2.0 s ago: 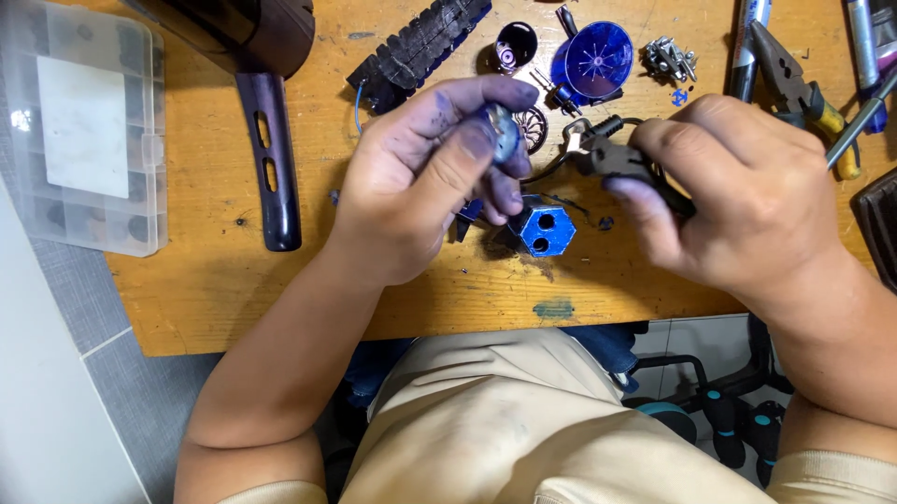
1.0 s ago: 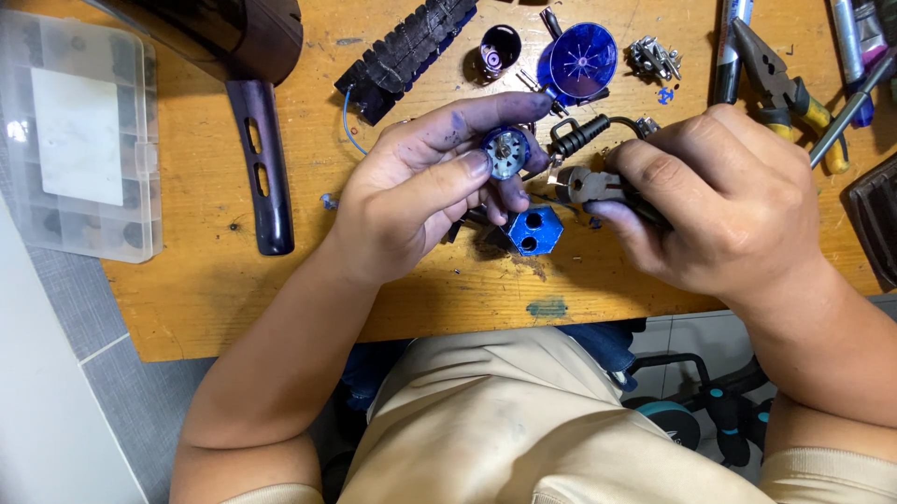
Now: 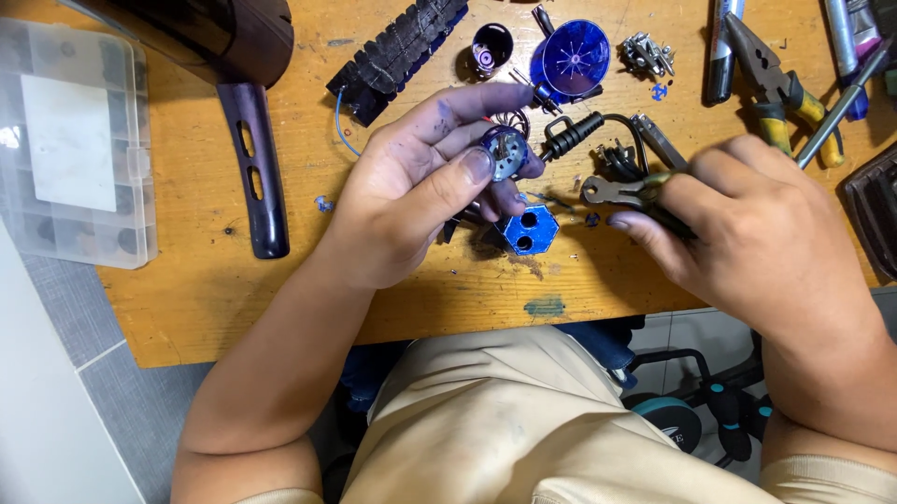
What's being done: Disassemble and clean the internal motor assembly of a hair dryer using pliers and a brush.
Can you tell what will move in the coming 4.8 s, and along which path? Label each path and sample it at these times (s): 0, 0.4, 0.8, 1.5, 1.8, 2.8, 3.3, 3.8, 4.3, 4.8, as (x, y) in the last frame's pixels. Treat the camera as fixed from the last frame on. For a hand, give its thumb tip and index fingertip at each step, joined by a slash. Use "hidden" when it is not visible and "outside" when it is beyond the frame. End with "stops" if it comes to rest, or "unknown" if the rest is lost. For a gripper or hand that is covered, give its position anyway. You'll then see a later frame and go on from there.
small round blue motor end cap: (503, 151) (503, 147) (490, 149) (488, 144) (497, 160) (504, 178) (499, 158) (489, 146) (510, 170) (498, 152)
green-handled cutting pliers: (642, 196) (666, 150) (602, 133) (569, 163) (561, 179) (568, 192) (570, 167) (563, 154) (565, 180) (561, 165)
left hand: (484, 166)/(520, 95) (481, 158)/(523, 99) (476, 142)/(499, 114) (478, 131)/(509, 115) (487, 142)/(518, 132) (527, 203)/(531, 150) (530, 185)/(517, 124) (517, 169)/(502, 116) (530, 207)/(535, 142) (514, 171)/(514, 123)
right hand: (622, 216)/(692, 220) (646, 175)/(722, 182) (583, 164)/(673, 157) (583, 177)/(609, 194) (572, 186)/(619, 208) (578, 201)/(561, 186) (577, 181)/(575, 149) (559, 166)/(580, 136) (583, 190)/(565, 173) (571, 178)/(563, 176)

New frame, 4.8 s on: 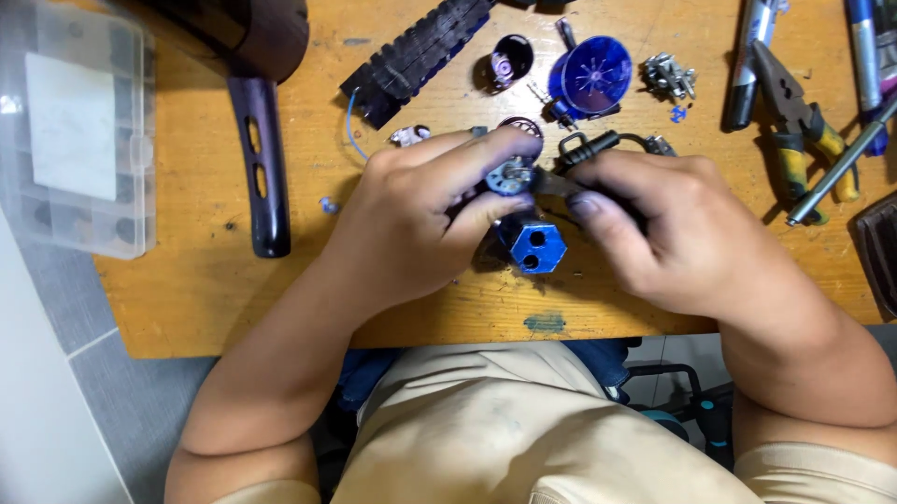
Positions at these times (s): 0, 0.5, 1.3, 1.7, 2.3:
small round blue motor end cap: (510, 175) (503, 172) (446, 138) (472, 155) (561, 313)
green-handled cutting pliers: (572, 189) (560, 176) (502, 136) (535, 152) (594, 285)
left hand: (525, 194)/(528, 147) (502, 174)/(504, 136) (448, 138)/(433, 94) (470, 155)/(474, 115) (601, 352)/(575, 265)
right hand: (582, 204)/(573, 199) (560, 192)/(578, 182) (501, 157)/(554, 159) (532, 173)/(571, 178) (614, 306)/(575, 289)

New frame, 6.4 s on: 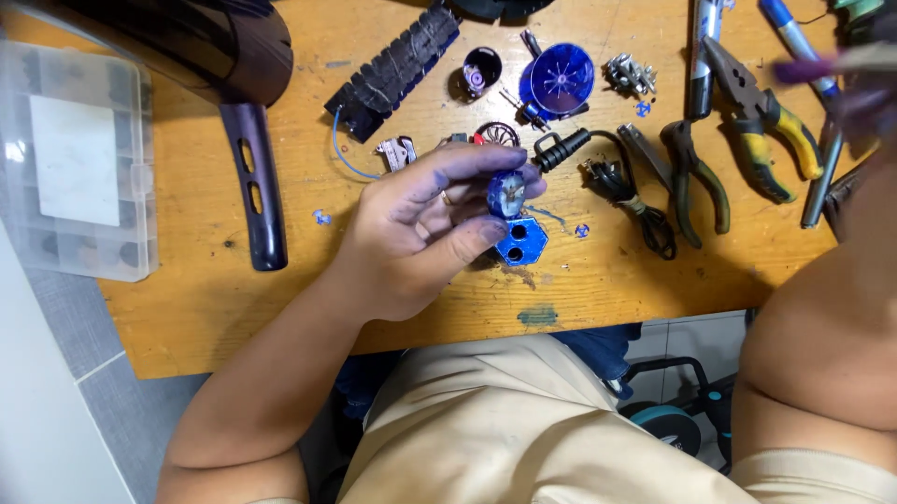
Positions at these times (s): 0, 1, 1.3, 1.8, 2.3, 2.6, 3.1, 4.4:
black brush with purple bristles: (855, 63) (659, 204) (686, 188) (658, 176) (627, 190) (673, 188) (679, 178) (720, 137)
left hand: (499, 229)/(512, 157) (509, 210)/(525, 155) (496, 201)/(513, 145) (508, 201)/(523, 151) (519, 209)/(513, 155) (517, 207)/(513, 154) (518, 210)/(520, 156) (512, 216)/(525, 179)
right hand: (882, 79)/(839, 65) (639, 228)/(659, 190) (663, 189)/(677, 167) (645, 178)/(661, 156) (623, 189)/(641, 159) (658, 191)/(661, 165) (663, 182)/(666, 160) (706, 118)/(702, 122)

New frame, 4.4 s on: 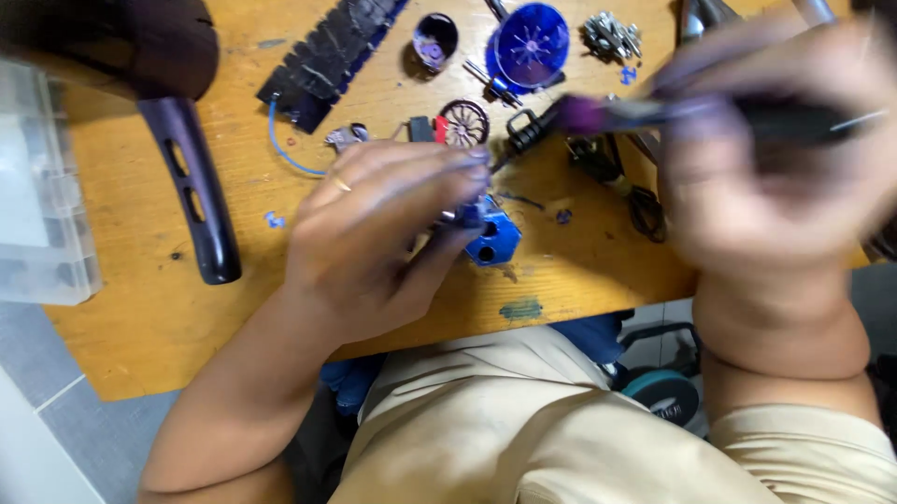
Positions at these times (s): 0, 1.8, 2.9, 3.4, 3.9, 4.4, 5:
small round blue motor end cap: (474, 203) (486, 262) (488, 269) (456, 252) (484, 268) (492, 269) (495, 266)
black brush with purple bristles: (708, 118) (733, 173) stops
gray precision screwdriver: hidden (861, 138) (679, 338) (688, 297) (675, 275) (667, 268) (677, 300)
left hand: (469, 225)/(480, 182) (490, 278)/(492, 234) (492, 289)/(479, 249) (461, 274)/(452, 223) (481, 286)/(478, 249) (480, 287)/(489, 251) (483, 292)/(490, 251)
right hand: (690, 98)/(686, 102) (869, 136)/(842, 114) (619, 311)/(585, 275) (632, 283)/(611, 240) (618, 263)/(597, 223) (618, 259)/(597, 221) (620, 278)/(595, 250)

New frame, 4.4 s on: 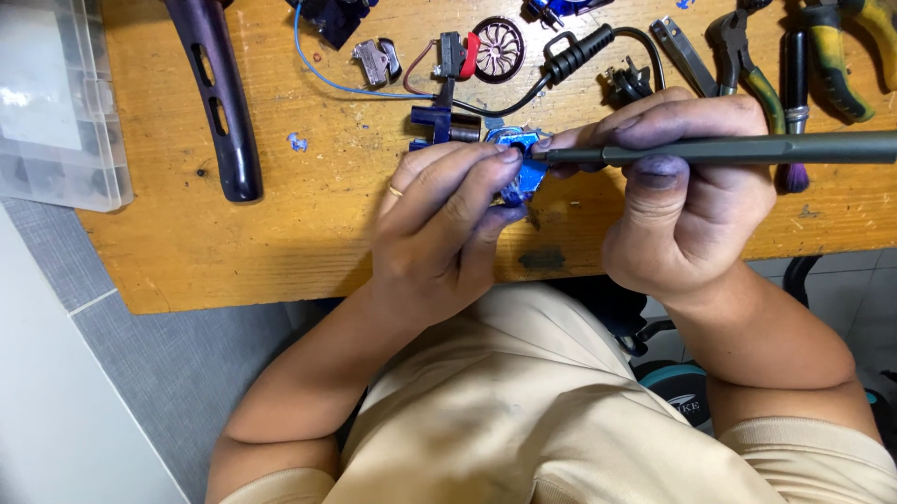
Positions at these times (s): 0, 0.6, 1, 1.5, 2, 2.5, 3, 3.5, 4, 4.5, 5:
gray precision screwdriver: (715, 151) (719, 187) (704, 217) (704, 215) (713, 196) (714, 193) (689, 212) (648, 218) (616, 220) (629, 221) (633, 197)
left hand: (498, 208)/(510, 167) (500, 213)/(511, 169) (500, 204)/(510, 162) (502, 203)/(506, 163) (504, 201)/(505, 161) (500, 199)/(506, 163) (498, 204)/(511, 163) (499, 201)/(512, 164) (487, 191)/(510, 160) (500, 203)/(508, 159) (499, 199)/(508, 164)
right hand: (655, 161)/(633, 132) (655, 185)/(628, 163) (642, 218)/(607, 185) (638, 216)/(603, 182) (640, 199)/(622, 168) (634, 195)/(619, 163) (587, 205)/(585, 168) (560, 198)/(562, 175) (559, 189)/(552, 180) (560, 199)/(551, 192) (567, 197)/(554, 178)

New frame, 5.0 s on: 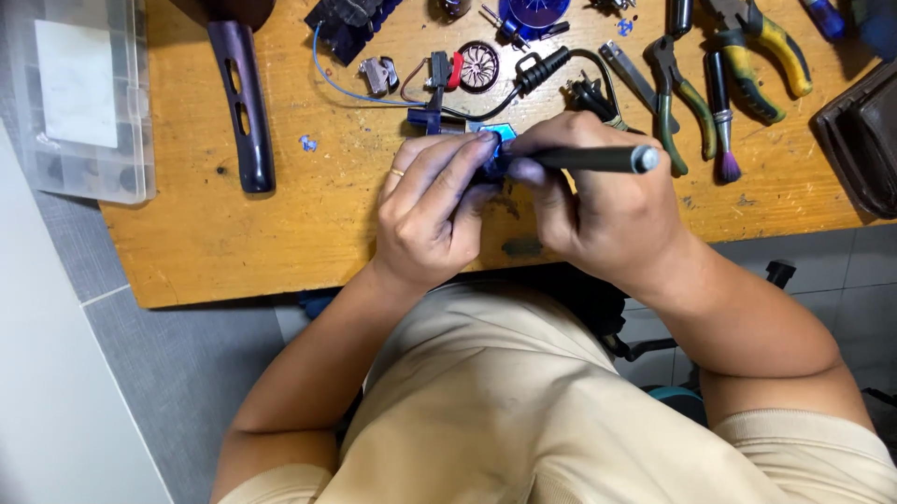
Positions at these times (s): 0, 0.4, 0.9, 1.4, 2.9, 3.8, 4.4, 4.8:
small round blue motor end cap: (493, 162) (492, 167) (476, 176) (475, 189) (459, 176) (456, 87) (439, 49) (425, 40)
green-handled cutting pliers: (676, 95) (676, 95) (676, 95) (676, 95) (676, 95) (676, 95) (688, 81) (542, 60)
gray precision screwdriver: (582, 160) (587, 161) (653, 158) (624, 198) (680, 125) (771, 16) (680, 2) (680, 2)
left hand: (478, 178)/(484, 144) (478, 179)/(487, 148) (476, 190)/(470, 150) (466, 210)/(470, 162) (469, 213)/(438, 141) (456, 108)/(449, 82) (420, 83)/(428, 45) (416, 72)/(410, 41)
right hand: (531, 161)/(520, 150) (527, 164)/(520, 153) (586, 186)/(567, 155) (612, 248)/(598, 213) (670, 139)/(665, 122) (742, 74)/(748, 45) (688, 102)/(709, 83) (554, 84)/(595, 84)

